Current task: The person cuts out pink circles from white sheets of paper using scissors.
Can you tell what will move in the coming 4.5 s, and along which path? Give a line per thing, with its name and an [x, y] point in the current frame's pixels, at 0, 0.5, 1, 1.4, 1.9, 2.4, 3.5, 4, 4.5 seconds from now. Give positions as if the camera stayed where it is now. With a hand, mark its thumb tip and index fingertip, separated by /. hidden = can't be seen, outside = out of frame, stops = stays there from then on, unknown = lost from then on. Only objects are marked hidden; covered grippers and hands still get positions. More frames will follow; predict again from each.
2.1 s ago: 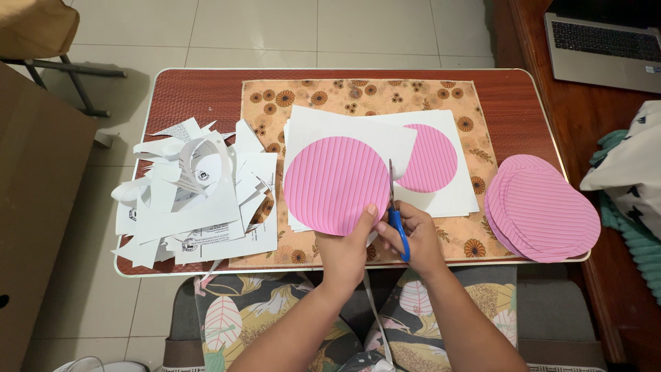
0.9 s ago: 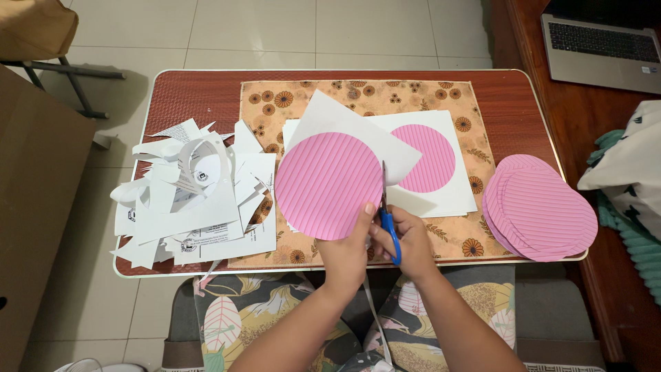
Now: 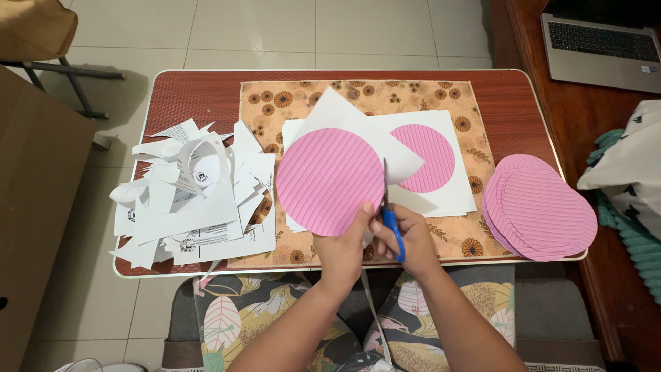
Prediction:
pink striped paper circle: [330, 182] [334, 182] [330, 183] [339, 185] [335, 184] [333, 186] [347, 160] stops
left hand: [365, 207]/[357, 198] [368, 209]/[360, 200] [366, 208]/[361, 201] [373, 212]/[366, 204] [368, 210]/[357, 199] [374, 210]/[370, 206] [381, 186]/[380, 189] [377, 185]/[377, 187] [376, 184]/[375, 187]

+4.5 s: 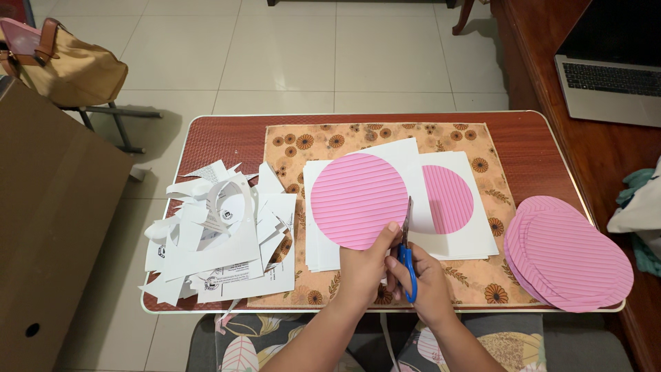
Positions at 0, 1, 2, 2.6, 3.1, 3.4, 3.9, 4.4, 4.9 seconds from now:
left hand: [391, 225]/[391, 227] [390, 226]/[389, 223] [399, 230]/[394, 230] [398, 232]/[394, 239] [396, 233]/[393, 238] [396, 233]/[394, 237] [393, 230]/[393, 235] [397, 234]/[395, 241] [398, 235]/[395, 236]
right hand: [390, 258]/[387, 260] [388, 261]/[389, 261] [397, 255]/[394, 246] stops

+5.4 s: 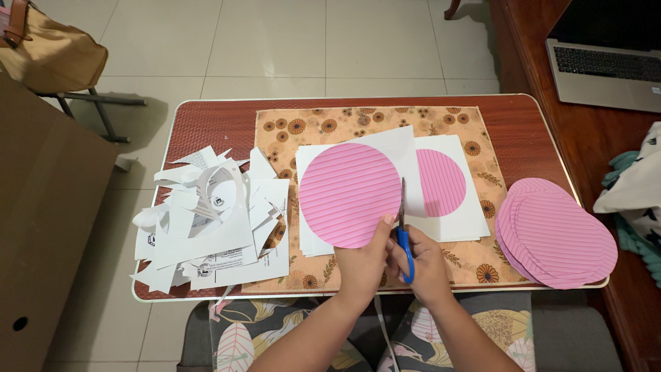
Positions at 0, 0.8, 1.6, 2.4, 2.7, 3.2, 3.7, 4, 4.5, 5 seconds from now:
right hand: [389, 241]/[389, 248] [383, 245]/[381, 247] [389, 244]/[384, 233] [385, 244]/[390, 252] [383, 246]/[390, 252] [388, 241]/[387, 245] [385, 245]/[386, 248] [390, 241]/[386, 230] [388, 242]/[390, 247] [395, 239]/[395, 241]

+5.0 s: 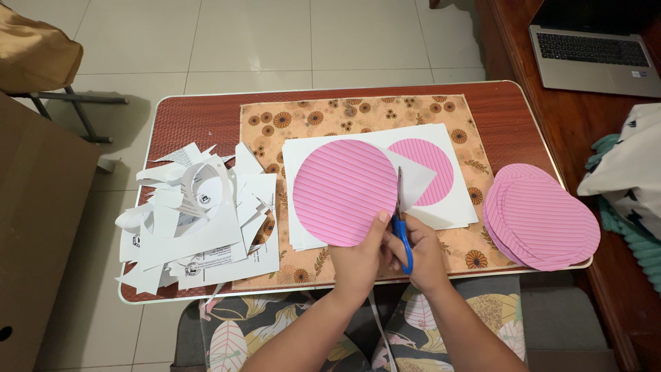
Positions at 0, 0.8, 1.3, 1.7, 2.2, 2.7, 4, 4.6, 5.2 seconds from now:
left hand: [382, 215]/[381, 222] [376, 214]/[375, 214] [384, 215]/[382, 217] [377, 216]/[376, 216] [383, 217]/[382, 221] [382, 216]/[381, 217] [379, 216]/[376, 214] [375, 214]/[375, 217] [374, 214]/[372, 211]

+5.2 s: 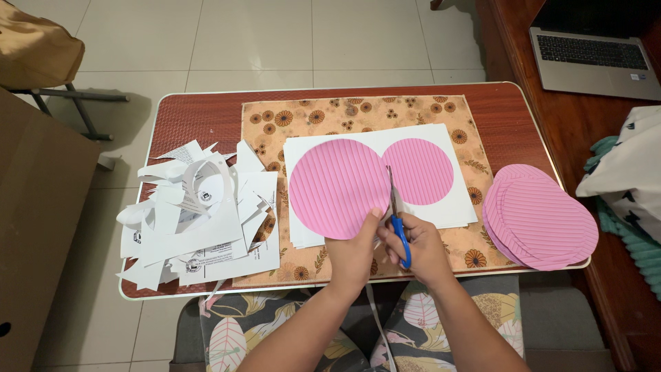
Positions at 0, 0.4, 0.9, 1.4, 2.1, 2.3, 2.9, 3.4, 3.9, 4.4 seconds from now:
blue-handled scissors: [396, 218] [396, 220] [396, 218] [394, 219] [406, 214] [430, 204] [554, 249] [553, 264] [403, 258] [384, 245]
pink striped paper circle: [340, 189] [343, 190] [341, 191] [336, 187] [342, 182] [340, 189] [502, 211] [517, 220] [524, 225] [524, 225]
white paper offcut: hidden hidden hidden hidden [387, 208] [395, 203] [347, 209] [347, 209] [349, 213] [351, 200]
left hand: [375, 212]/[372, 209] [378, 211]/[376, 213] [377, 213]/[374, 212] [369, 212]/[358, 202] [369, 219]/[365, 214] [371, 226]/[372, 220] [518, 252]/[501, 225] [516, 238]/[486, 201] [368, 236]/[346, 199] [360, 242]/[361, 230]
right hand: [381, 230]/[385, 237] [382, 232]/[384, 235] [382, 230]/[385, 236] [379, 232]/[386, 240] [389, 224]/[391, 214] [410, 218]/[417, 201] [533, 256]/[549, 245] [537, 275]/[549, 257] [400, 279]/[403, 254] [371, 264]/[372, 245]

